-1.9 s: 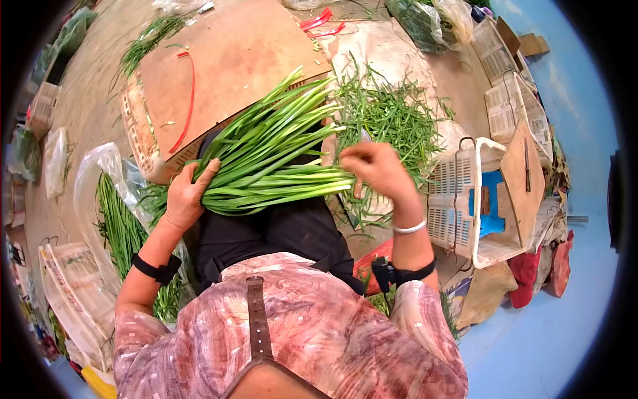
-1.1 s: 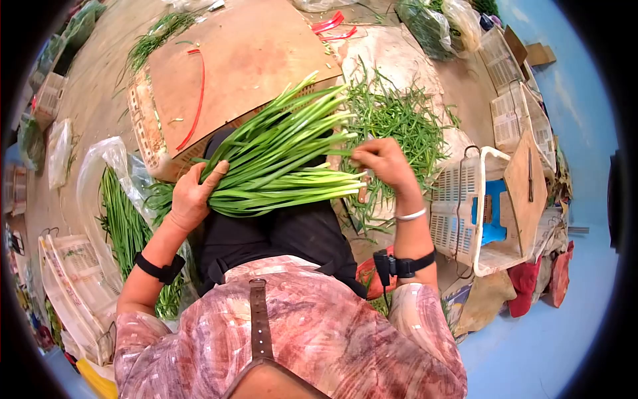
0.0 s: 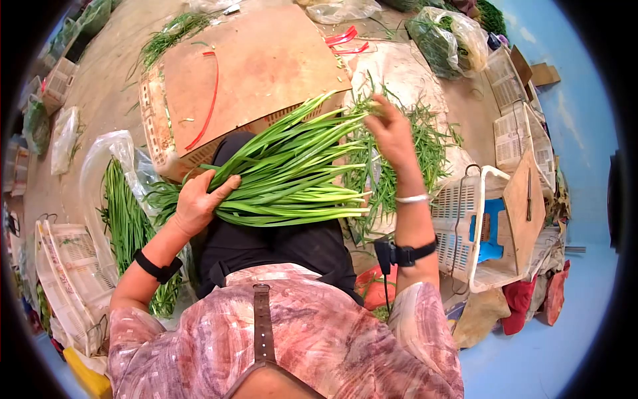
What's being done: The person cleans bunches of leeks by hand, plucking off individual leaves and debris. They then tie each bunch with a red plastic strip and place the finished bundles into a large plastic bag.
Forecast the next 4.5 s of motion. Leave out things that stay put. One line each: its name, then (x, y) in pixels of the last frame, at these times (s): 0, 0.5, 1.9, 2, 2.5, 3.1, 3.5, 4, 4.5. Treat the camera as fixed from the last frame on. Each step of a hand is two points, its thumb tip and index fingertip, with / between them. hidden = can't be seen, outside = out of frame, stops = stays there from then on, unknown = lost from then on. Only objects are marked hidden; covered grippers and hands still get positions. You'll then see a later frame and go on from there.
bunch of green leeks: (275, 178) (267, 192) (248, 198) (246, 197) (241, 199) (239, 197) (240, 194) (216, 194) (147, 86)
left hand: (217, 191)/(238, 174) (212, 194)/(230, 180) (195, 199)/(210, 177) (194, 198)/(209, 176) (191, 201)/(204, 174) (193, 200)/(205, 169) (191, 199)/(203, 163) (174, 192)/(189, 141) (183, 129)/(227, 86)
right hand: (363, 119)/(369, 102) (372, 185)/(374, 184) (318, 156)/(316, 147) (304, 185)/(302, 177) (297, 179)/(297, 179) (295, 182)/(294, 179) (306, 169)/(307, 164) (367, 153)/(386, 121) (223, 156)/(221, 116)

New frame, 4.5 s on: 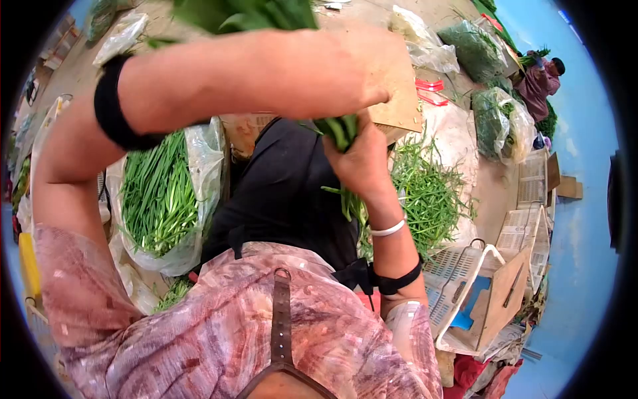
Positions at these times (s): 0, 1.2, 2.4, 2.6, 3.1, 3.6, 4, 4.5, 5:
bunch of green leeks: (304, 35) (399, 83) (354, 74) (354, 71) (363, 75) (371, 154) (346, 155) (459, 108) (428, 39)
left hand: (324, 92)/(378, 86) (355, 106)/(388, 111) (341, 102)/(368, 107) (347, 105)/(361, 110) (363, 120)/(367, 126) (327, 187)/(331, 190) (325, 161)/(320, 179) (364, 101)/(392, 106) (351, 72)/(372, 63)
right hand: (328, 134)/(345, 101) (417, 61)/(399, 50) (379, 103)/(389, 95) (356, 120)/(363, 109) (379, 119)/(383, 85) (335, 202)/(329, 134) (339, 168)/(328, 126) (417, 103)/(413, 88) (399, 88)/(384, 64)

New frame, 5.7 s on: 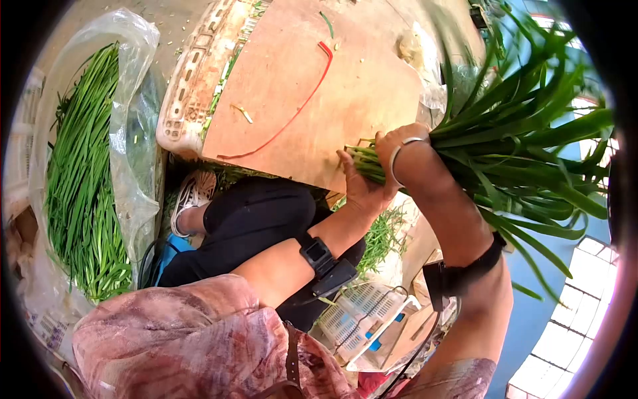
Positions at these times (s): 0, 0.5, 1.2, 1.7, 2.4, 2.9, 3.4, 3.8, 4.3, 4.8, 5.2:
bunch of green leeks: (469, 155) (445, 219) (418, 146) (359, 107) (348, 104) (348, 108) (338, 102) (331, 98) (321, 95) stops
red plastic strip: (299, 110) (299, 110) (314, 88) (303, 108) (311, 109) (302, 117) stops
left hand: (341, 144)/(382, 133) (380, 159)/(392, 157) (314, 146)/(309, 94) (332, 154)/(310, 107) (312, 144)/(313, 128) (265, 62)/(268, 51) (256, 68)/(255, 65) (250, 71)/(257, 66) (76, 88)/(71, 81) (98, 104)/(81, 90) (96, 106)/(92, 86)
right hand: (398, 193)/(393, 139) (406, 200)/(402, 155) (418, 151)/(434, 102) (327, 91)/(306, 51) (310, 96)/(311, 54) (311, 99)/(313, 55) (317, 97)/(312, 53) (310, 107)/(313, 58) (302, 124)/(326, 48) (310, 150)/(334, 100) (312, 138)/(322, 99)

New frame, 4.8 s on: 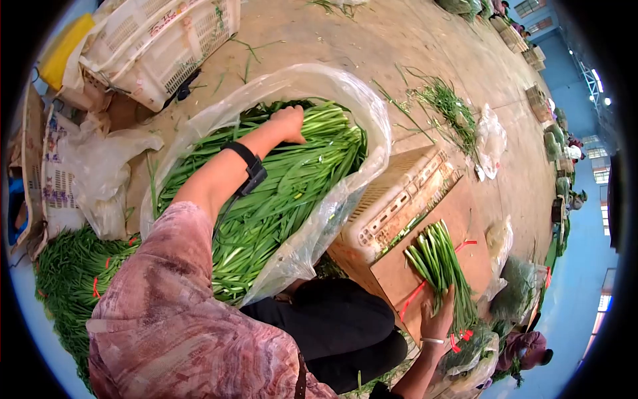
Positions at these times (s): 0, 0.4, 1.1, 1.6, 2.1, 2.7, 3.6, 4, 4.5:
bunch of green leeks: (271, 142) (272, 141) (266, 143) (264, 153) (274, 152) (280, 155) (270, 170) (307, 280) (376, 370)
left hand: (303, 141)/(294, 111) (297, 138)/(300, 116) (294, 127)/(296, 111) (300, 158)/(308, 125) (321, 98)/(310, 93) (341, 142)/(337, 122) (320, 138)/(329, 111) (362, 141)/(376, 106) (391, 339)/(380, 385)
right hand: (423, 303)/(453, 283) (428, 296)/(447, 278) (374, 196)/(393, 169) (335, 109)/(337, 119) (332, 124)/(337, 119) (333, 125)/(339, 122) (302, 155)/(316, 154) (396, 273)/(398, 253) (466, 361)/(470, 352)

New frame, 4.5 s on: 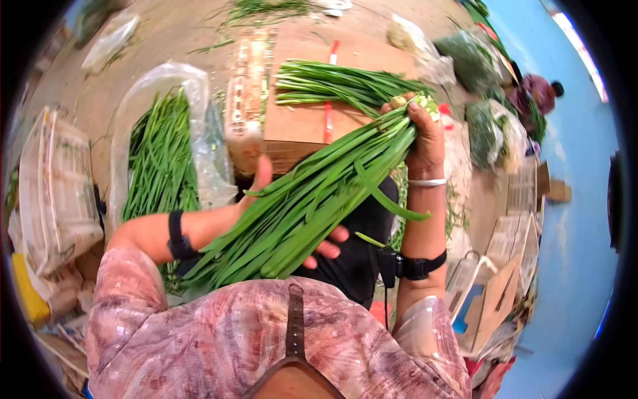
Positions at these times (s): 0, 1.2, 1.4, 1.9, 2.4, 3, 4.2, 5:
bunch of green leeks: (314, 195) (384, 208) (380, 210) (375, 210) (366, 208) (366, 207) (372, 211) (369, 204)
left hand: (263, 152)/(344, 206) (339, 233)/(343, 225) (336, 235)/(338, 229) (330, 232)/(333, 227) (323, 224)/(327, 218) (324, 222)/(329, 216) (329, 227)/(328, 224) (329, 229)/(336, 216)
right hand: (411, 102)/(407, 95) (439, 220)/(439, 212) (433, 219)/(432, 217) (472, 222)/(468, 219) (427, 220)/(426, 207) (469, 221)/(465, 217) (434, 209)/(424, 202) (424, 199)/(431, 197)

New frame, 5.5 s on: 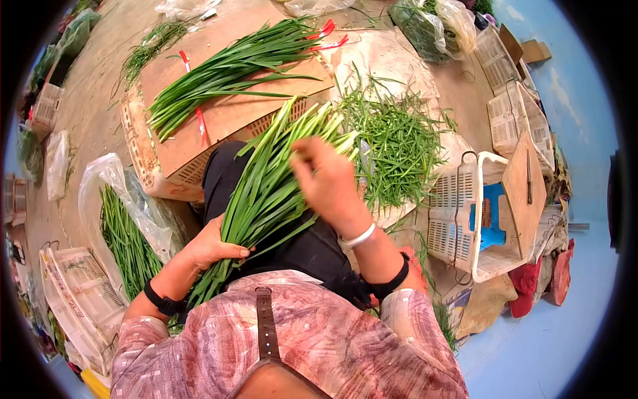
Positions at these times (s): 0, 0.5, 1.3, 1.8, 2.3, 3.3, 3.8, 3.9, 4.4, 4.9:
bunch of green leeks: (267, 192) (270, 192) (273, 194) (274, 192) (276, 190) (284, 194) (278, 200) (277, 199) (273, 201) (272, 207)
left hand: (250, 249)/(253, 218) (245, 257)/(261, 232) (251, 254)/(268, 241) (245, 252)/(269, 235) (247, 238)/(270, 231) (250, 243)/(268, 232) (255, 247)/(269, 234) (256, 250)/(269, 234) (241, 251)/(271, 232) (242, 255)/(273, 237)
right hand: (296, 157)/(300, 147) (395, 127)/(399, 117) (323, 116)/(331, 102) (341, 102)/(337, 88) (420, 87)/(432, 81) (383, 101)/(384, 100) (335, 130)/(345, 132) (335, 130)/(343, 135) (338, 125)/(344, 128) (340, 125)/(341, 126)

